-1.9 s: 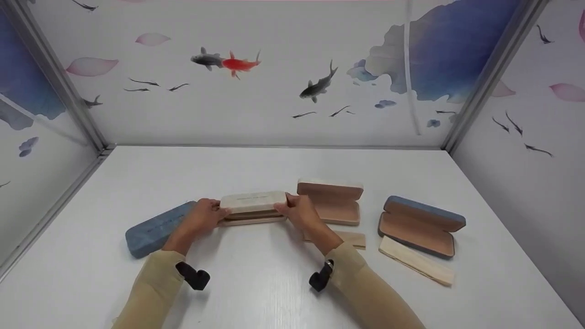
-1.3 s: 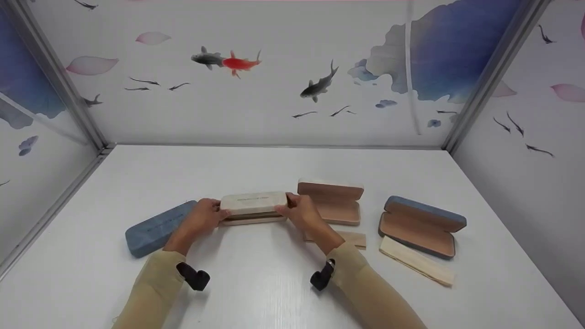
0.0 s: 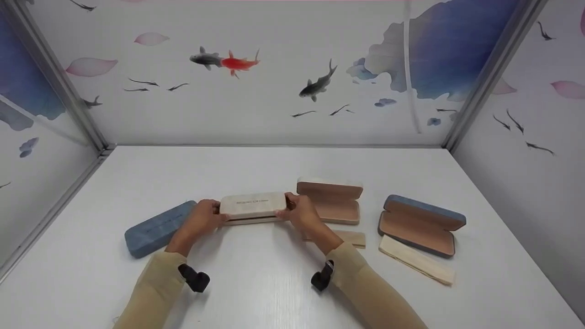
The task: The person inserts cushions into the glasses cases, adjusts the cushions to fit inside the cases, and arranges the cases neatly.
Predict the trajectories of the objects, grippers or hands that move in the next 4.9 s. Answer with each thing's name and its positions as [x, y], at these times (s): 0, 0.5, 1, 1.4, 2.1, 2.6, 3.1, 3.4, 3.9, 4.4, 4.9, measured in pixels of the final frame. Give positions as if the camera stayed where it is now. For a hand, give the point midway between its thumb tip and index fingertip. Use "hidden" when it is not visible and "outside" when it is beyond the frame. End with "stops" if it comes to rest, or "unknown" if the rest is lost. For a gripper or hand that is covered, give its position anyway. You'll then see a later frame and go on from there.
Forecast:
left hand: [233, 212] [233, 213] [232, 213] [232, 213] [232, 214] [231, 204] [226, 191] [247, 185] [282, 178] [304, 190] [311, 207]
right hand: [285, 203] [285, 203] [285, 203] [285, 203] [286, 205] [282, 202] [286, 196] [300, 194] [333, 192] [353, 199] [361, 215]

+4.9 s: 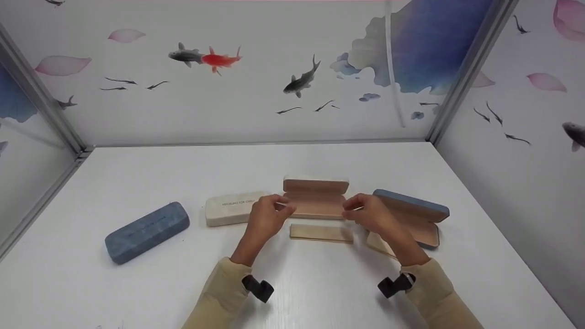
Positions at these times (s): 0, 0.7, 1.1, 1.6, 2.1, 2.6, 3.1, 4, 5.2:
folded beige cloth cushion: [321, 233] [321, 233] [320, 236] [317, 235] [315, 229] [314, 218] [312, 207] stops
left hand: [297, 204] [304, 221] [300, 229] [301, 232] [296, 224] [291, 215] [290, 203] [289, 196] [288, 198]
right hand: [348, 210] [348, 224] [346, 231] [346, 233] [346, 226] [344, 213] [343, 206] [341, 197] [341, 200]

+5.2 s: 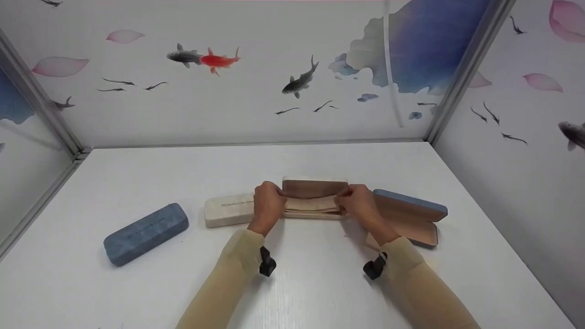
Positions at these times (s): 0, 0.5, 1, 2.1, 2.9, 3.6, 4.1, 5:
left hand: [287, 199] [290, 191] [287, 177] [290, 179] [289, 182] [292, 190] stops
right hand: [341, 200] [349, 191] [350, 173] [340, 187] [341, 191] [339, 196] stops

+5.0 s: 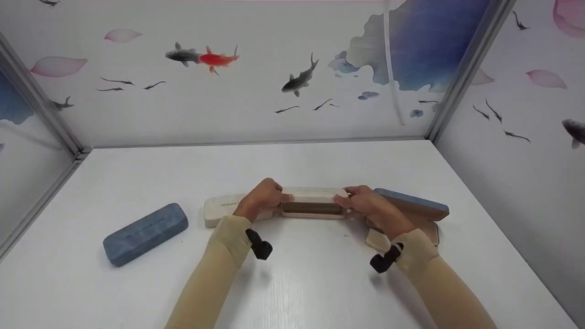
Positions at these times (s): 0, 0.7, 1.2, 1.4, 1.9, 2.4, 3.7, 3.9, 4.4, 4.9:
folded pale yellow cloth cushion: [378, 241] [378, 241] [378, 241] [378, 241] [378, 241] [378, 241] [378, 241] [378, 241] [378, 241] [405, 253]
left hand: [291, 194] [291, 197] [291, 199] [291, 200] [291, 202] [294, 198] [350, 212] [359, 219] [371, 231] [376, 237]
right hand: [340, 195] [341, 198] [340, 199] [341, 198] [340, 200] [343, 199] [405, 225] [417, 232] [427, 247] [427, 254]

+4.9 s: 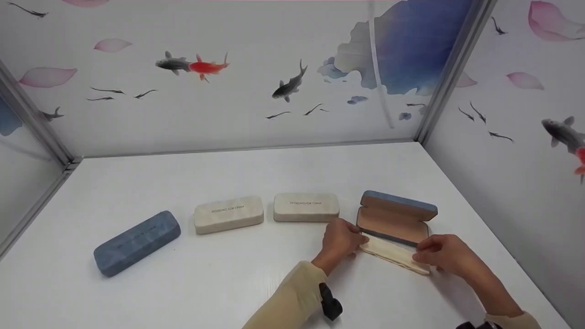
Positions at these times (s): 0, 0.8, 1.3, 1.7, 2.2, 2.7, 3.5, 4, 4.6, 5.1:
folded pale yellow cloth cushion: [395, 253] [399, 251] [398, 236] [395, 227] [396, 222] [394, 223] [394, 225] stops
left hand: [368, 238] [369, 236] [368, 220] [365, 214] [366, 210] [366, 212] [364, 213] [359, 204] [372, 202] [373, 203]
right hand: [418, 253] [421, 254] [418, 237] [416, 229] [419, 228] [423, 225] [423, 227] [425, 227] [440, 203] [429, 209]

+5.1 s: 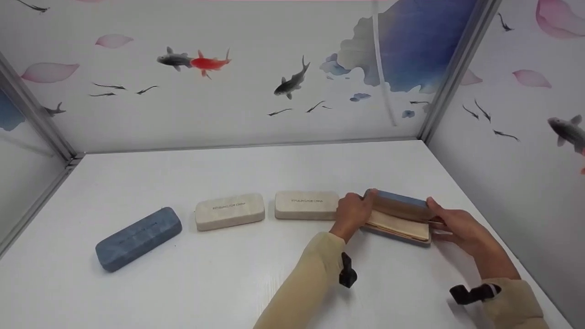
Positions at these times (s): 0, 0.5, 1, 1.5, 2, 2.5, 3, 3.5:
left hand: [375, 201] [375, 202] [376, 203] [372, 203] [372, 208] [371, 211] stops
right hand: [432, 208] [426, 211] [426, 212] [426, 217] [426, 221] [425, 223] [423, 227] [422, 230]

